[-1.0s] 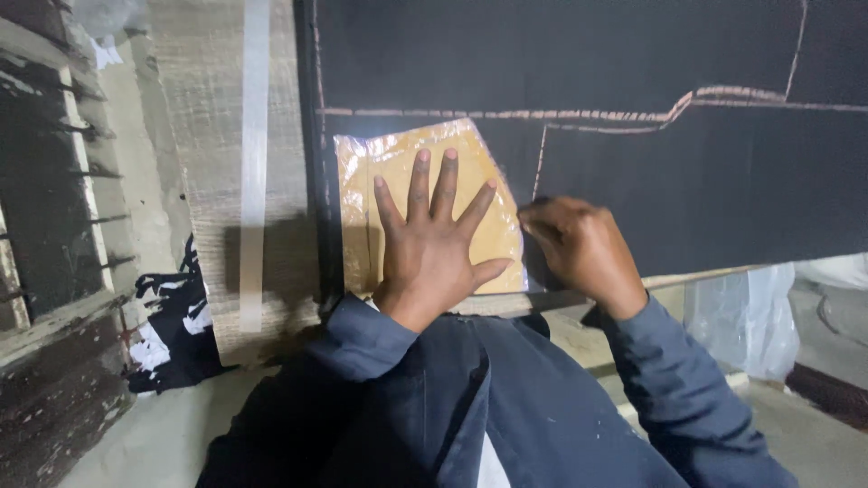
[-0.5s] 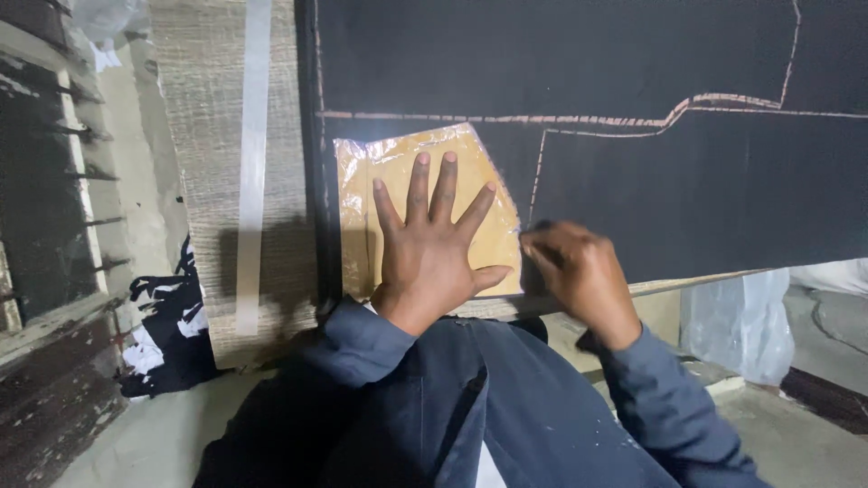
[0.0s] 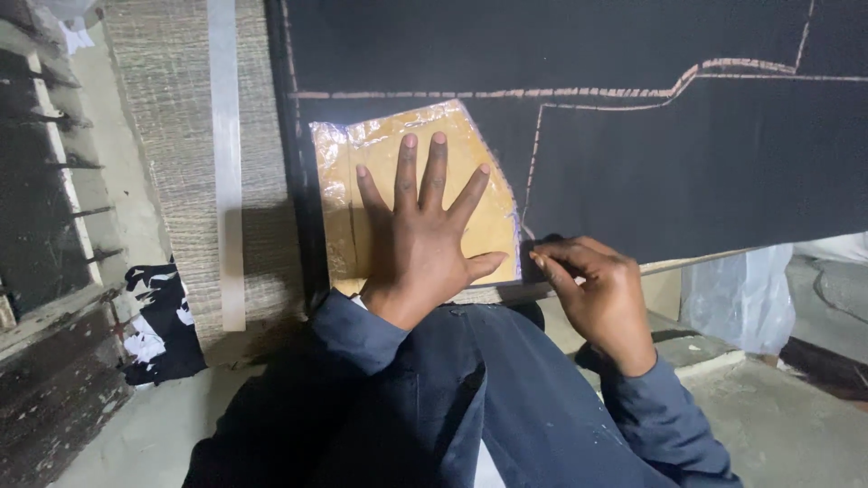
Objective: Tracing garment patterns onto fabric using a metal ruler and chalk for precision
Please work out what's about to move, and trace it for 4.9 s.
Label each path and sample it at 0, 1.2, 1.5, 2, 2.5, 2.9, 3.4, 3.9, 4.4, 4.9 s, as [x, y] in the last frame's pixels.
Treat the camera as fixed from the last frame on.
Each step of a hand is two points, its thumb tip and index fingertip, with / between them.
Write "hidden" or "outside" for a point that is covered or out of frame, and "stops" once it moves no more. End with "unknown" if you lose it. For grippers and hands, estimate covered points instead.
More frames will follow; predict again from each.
small pink tailor's chalk: [533, 253] [367, 118] [321, 126] [292, 144] [300, 140] [304, 180] hidden hidden hidden [612, 328]
left hand: [507, 260]/[489, 168] [490, 260]/[459, 198] [483, 263]/[449, 226] [475, 274]/[440, 237] [462, 274]/[436, 234] [476, 263]/[440, 247] [494, 213]/[465, 186] [504, 208]/[476, 165] [489, 275]/[460, 210] [502, 308]/[487, 218]
right hand: [538, 259]/[533, 254] [387, 135]/[380, 118] [338, 140]/[332, 128] [302, 142]/[284, 133] [308, 143]/[302, 140] [311, 182]/[313, 186] [315, 230]/[314, 219] [303, 185]/[301, 171] [334, 379]/[346, 358] [618, 332]/[620, 333]

